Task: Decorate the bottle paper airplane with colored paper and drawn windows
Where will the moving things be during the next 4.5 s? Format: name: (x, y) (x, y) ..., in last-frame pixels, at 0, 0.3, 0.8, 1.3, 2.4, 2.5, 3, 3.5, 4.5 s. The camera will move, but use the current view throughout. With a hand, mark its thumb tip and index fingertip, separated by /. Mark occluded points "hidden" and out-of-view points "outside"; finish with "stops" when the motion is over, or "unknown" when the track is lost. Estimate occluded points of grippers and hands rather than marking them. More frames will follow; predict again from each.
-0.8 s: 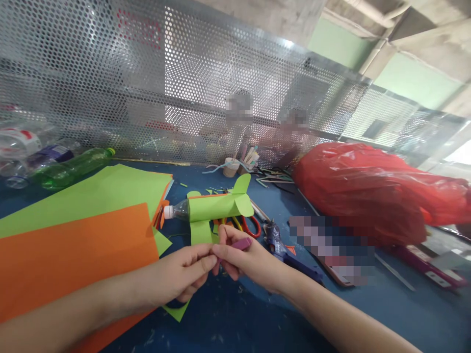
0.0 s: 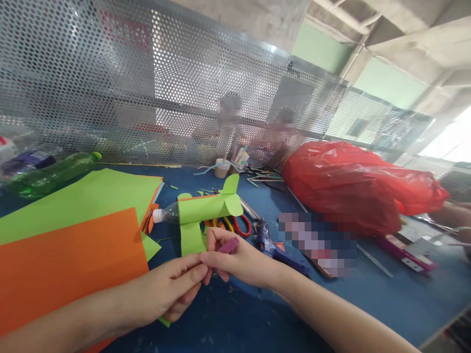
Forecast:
purple pen: (227, 248) (238, 229) (233, 221) (224, 241) (217, 240) (217, 240) (218, 239) (216, 241) (225, 237)
left hand: (210, 264)/(208, 283) (209, 248)/(199, 263) (193, 261)/(190, 266) (208, 281)/(204, 282) (206, 295)/(207, 269) (206, 296)/(207, 269) (206, 294)/(201, 268) (204, 293)/(203, 267) (205, 294)/(201, 272)
right hand: (196, 260)/(213, 257) (228, 214)/(243, 226) (228, 201)/(222, 218) (204, 235)/(209, 236) (201, 233)/(212, 236) (200, 233)/(211, 236) (202, 232)/(212, 235) (200, 234)/(210, 238) (209, 231)/(218, 235)

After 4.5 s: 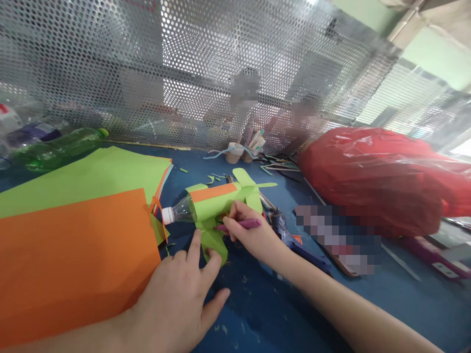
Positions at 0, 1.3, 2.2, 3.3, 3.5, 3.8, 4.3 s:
purple pen: (240, 226) (235, 230) (238, 227) (237, 228) (233, 229) (230, 228) (241, 219)
right hand: (222, 218)/(232, 223) (218, 223)/(227, 227) (221, 223)/(230, 225) (222, 228)/(230, 228) (218, 227)/(226, 228) (212, 226)/(222, 227) (226, 209)/(233, 217)

